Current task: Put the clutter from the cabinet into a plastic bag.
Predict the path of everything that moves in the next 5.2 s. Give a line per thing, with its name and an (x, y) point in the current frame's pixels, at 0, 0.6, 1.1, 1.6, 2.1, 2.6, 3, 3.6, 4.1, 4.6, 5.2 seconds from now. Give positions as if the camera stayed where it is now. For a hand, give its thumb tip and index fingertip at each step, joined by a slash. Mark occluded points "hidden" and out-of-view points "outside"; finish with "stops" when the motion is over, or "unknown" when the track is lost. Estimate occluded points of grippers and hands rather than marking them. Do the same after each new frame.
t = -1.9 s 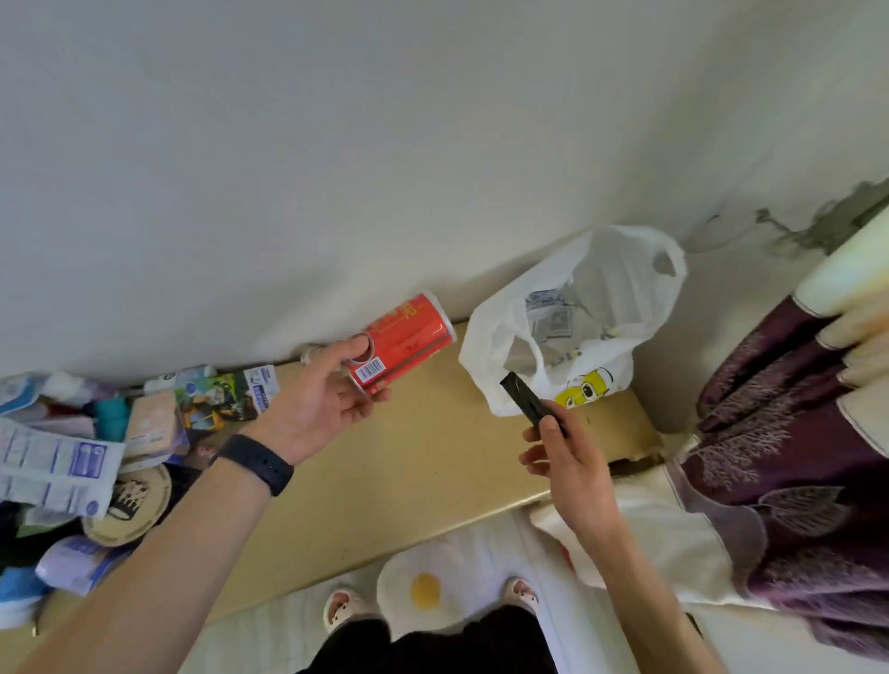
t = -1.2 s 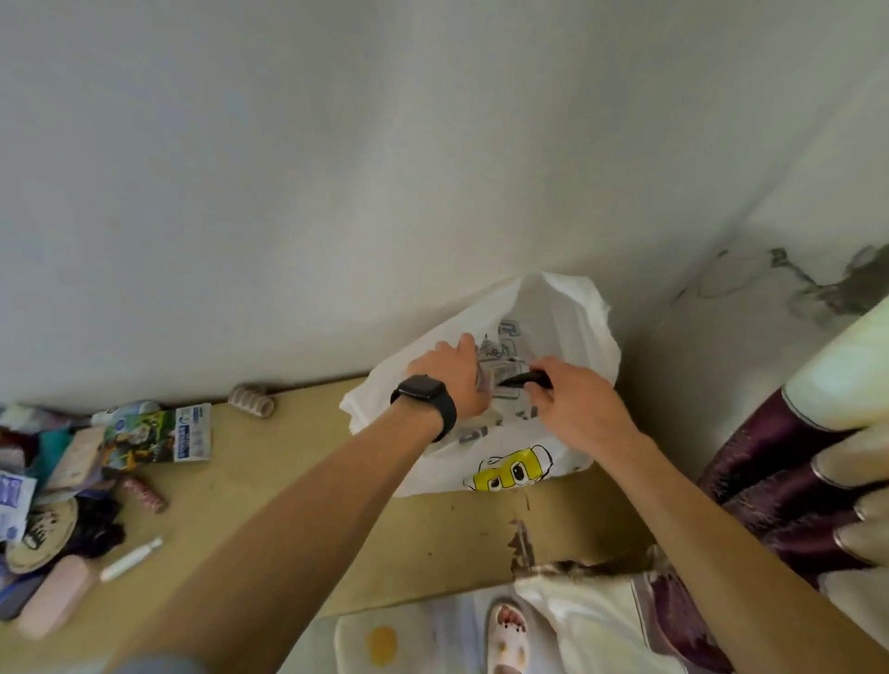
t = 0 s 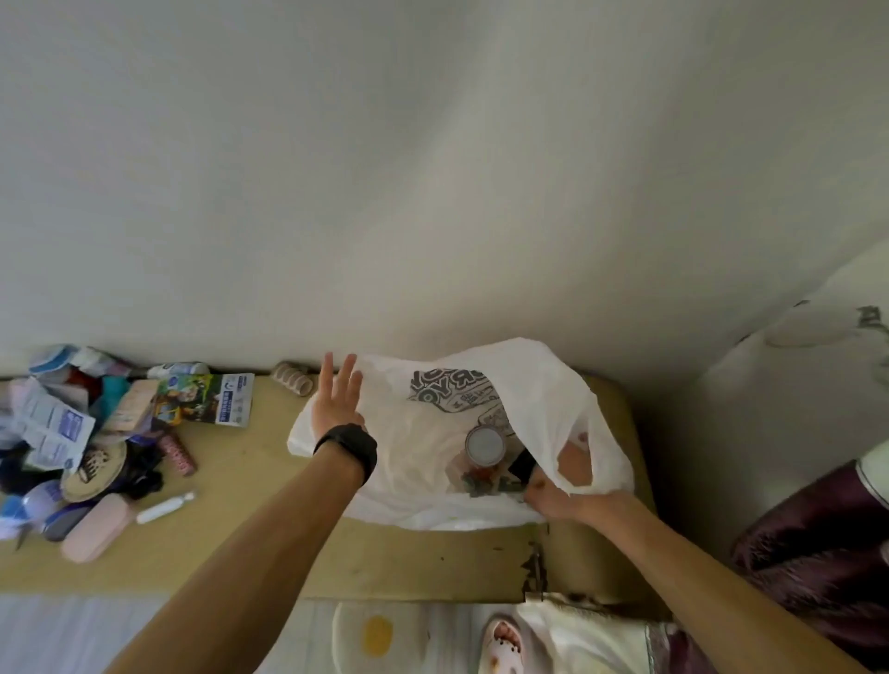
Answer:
white plastic bag with yellow print: (465, 438) (527, 427) (515, 460) (526, 470) (481, 440) (508, 434) (516, 457) (520, 462) (511, 457) (523, 435) (523, 435)
left hand: (359, 431)/(363, 397) (442, 476)/(452, 418) (447, 434)/(458, 392) (426, 470)/(450, 417) (345, 424)/(373, 376) (427, 432)/(438, 400) (431, 527)/(484, 476) (452, 455)/(463, 389) (419, 540)/(457, 473) (331, 541)/(336, 497) outside
right hand: (528, 512)/(547, 514) (603, 448)/(598, 364) (558, 439)/(555, 405) (595, 499)/(579, 418) (557, 473)/(556, 393) (568, 435)/(553, 405) (587, 454)/(589, 393) (624, 544)/(595, 501) (564, 460)/(553, 383) (442, 559)/(430, 523) outside

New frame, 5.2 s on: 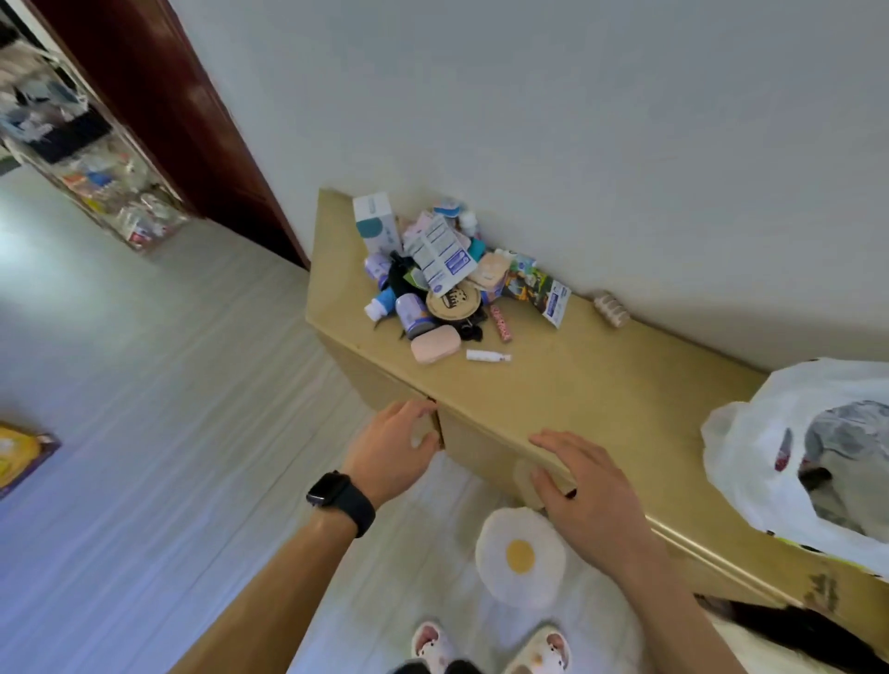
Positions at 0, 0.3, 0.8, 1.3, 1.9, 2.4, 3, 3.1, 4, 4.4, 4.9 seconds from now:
pink oval case: (435, 345) (435, 345) (435, 345) (442, 341) (516, 358) outside outside stops
small white tube: (488, 356) (488, 356) (488, 356) (497, 373) (649, 385) outside outside hidden hidden hidden hidden
colorful printed packet: (536, 289) (536, 289) (536, 289) (536, 289) (536, 289) (536, 289) (536, 289) (536, 289) (538, 295) (540, 300) (763, 319)
beige hair claw clip: (611, 308) (611, 308) (611, 308) (611, 308) (611, 308) (611, 308) (611, 308) (611, 308) (611, 308) (600, 348) outside
left hand: (434, 430)/(434, 402) (422, 411)/(419, 383) (432, 371)/(444, 342) (422, 374)/(444, 356) (521, 385)/(519, 356) outside (862, 459)/(869, 455) (856, 438)/(880, 432) (539, 304)/(563, 286) (538, 293)/(541, 285) (736, 300)/(761, 292)
right hand: (536, 471)/(528, 438) (508, 431)/(504, 403) (483, 372)/(490, 347) (494, 375)/(507, 381) (654, 395)/(638, 397) outside outside outside (604, 316)/(614, 295) (596, 347)/(601, 336) outside

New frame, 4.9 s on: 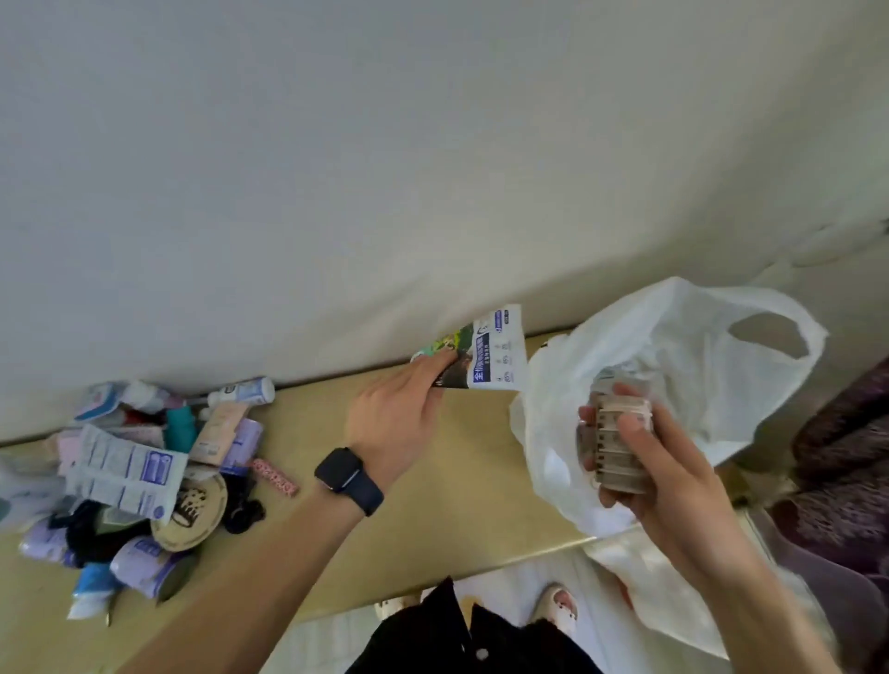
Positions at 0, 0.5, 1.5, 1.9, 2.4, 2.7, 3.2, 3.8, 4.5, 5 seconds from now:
white plastic bag with yellow print: (660, 382) (660, 382) (577, 383) (593, 423) (585, 426) (589, 429) (566, 413) stops
colorful printed packet: (475, 353) (582, 356) (545, 377) stops
beige hair claw clip: (620, 443) (707, 415) (659, 431) (641, 437) (641, 437) hidden hidden hidden hidden hidden
round tan coaster with black print: (190, 510) (190, 510) (190, 510) (190, 510) (190, 510) (190, 510) (190, 510) (190, 510) (196, 501) (127, 487)
pink patterned stick: (275, 477) (275, 477) (275, 477) (275, 477) (275, 477) (275, 477) (275, 477) (275, 477) (272, 472) (326, 479)
left hand: (435, 384)/(451, 351) (635, 379)/(628, 376) (613, 454)/(602, 430) (598, 527)/(586, 493) (588, 415)/(568, 416) (511, 457)/(513, 412) (590, 464)/(577, 421) (310, 618)/(276, 583) (189, 538)/(189, 500) (115, 507)/(117, 482)
right hand: (625, 424)/(606, 394) (713, 396)/(700, 408) (673, 399)/(672, 398) (737, 449)/(739, 446) (646, 383)/(637, 376) (701, 439)/(686, 358) (701, 430)/(684, 408) (406, 578)/(376, 545) (251, 488)/(269, 456) (307, 485)/(304, 488)

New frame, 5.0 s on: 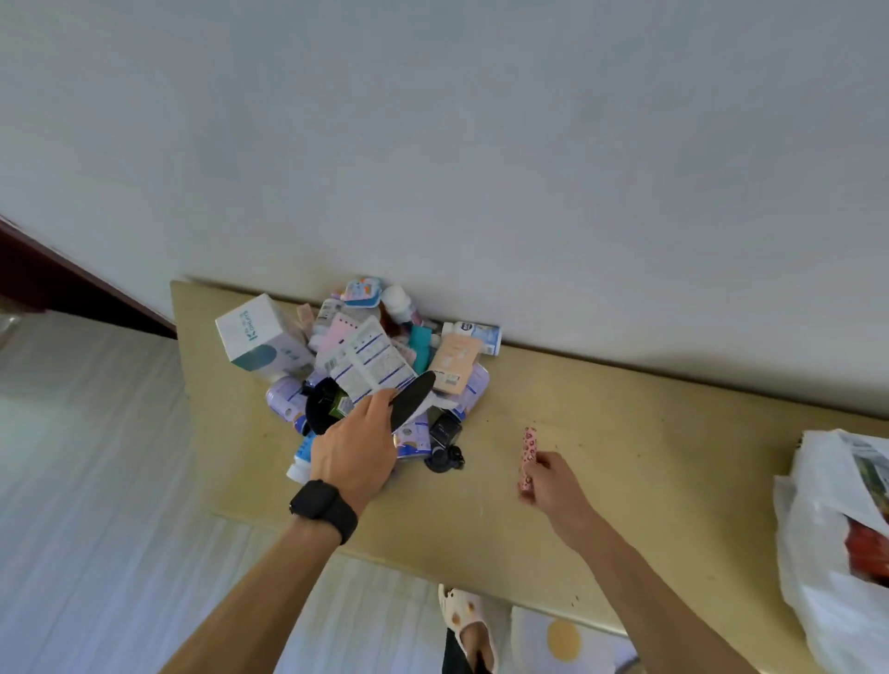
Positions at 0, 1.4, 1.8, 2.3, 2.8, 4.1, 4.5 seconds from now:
round tan coaster with black print: (410, 400) outside outside outside outside outside hidden
pink patterned stick: (528, 461) outside stops
lavender labeled can: (353, 464) (353, 464) (353, 464) (353, 464) (366, 462) (838, 618) outside
small black gadget with strap: (444, 442) (444, 442) (444, 442) (444, 442) (443, 450) outside outside
left hand: (386, 412)/(390, 388) outside outside/(870, 589) (472, 572)/(439, 523) (376, 493)/(354, 438) outside/(859, 604) outside
right hand: (530, 466)/(523, 466) outside outside (604, 599)/(583, 555) (448, 469)/(441, 425) outside outside

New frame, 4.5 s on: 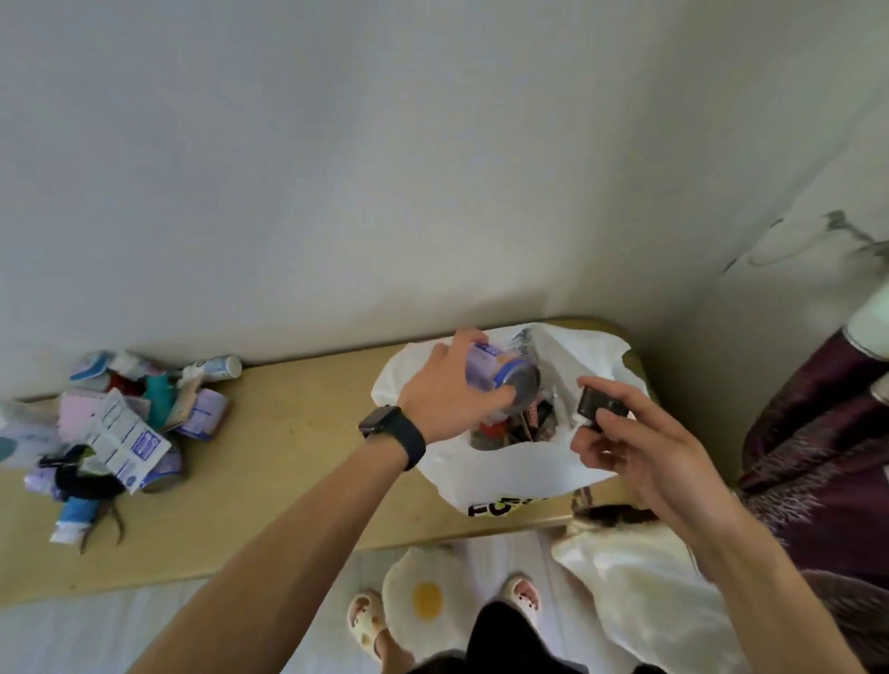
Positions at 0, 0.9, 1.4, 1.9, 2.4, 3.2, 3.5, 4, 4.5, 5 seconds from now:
white plastic bag with yellow print: (514, 424) (514, 424) (483, 422) (497, 407) (525, 413) (513, 409) stops
lavender labeled can: (500, 374) (480, 438) (461, 438) (461, 438) (461, 438) (461, 438) hidden hidden hidden hidden
small black gadget with strap: (600, 407) (548, 309) (481, 318) (526, 370) (533, 389) (533, 389) hidden hidden hidden hidden
lavender labeled can: (203, 414) (203, 414) (203, 414) (203, 414) (203, 414) (203, 414) (203, 414) (202, 414) (227, 430) (208, 456)
left hand: (517, 384)/(490, 342) (506, 454)/(469, 411) (429, 434)/(431, 411) (371, 427)/(379, 375) (407, 439)/(417, 387) (182, 567)/(155, 538) (98, 557)/(82, 534) (138, 477)/(111, 487) (165, 462)/(134, 467) (141, 469)/(150, 473)
right hand: (597, 414)/(576, 384) (539, 308)/(529, 288) (470, 323)/(454, 300) (518, 370)/(511, 337) (617, 395)/(608, 344) (260, 537)/(246, 498) (177, 516)/(177, 480) (176, 449)/(209, 408) (191, 460)/(231, 424) (165, 468)/(209, 446)

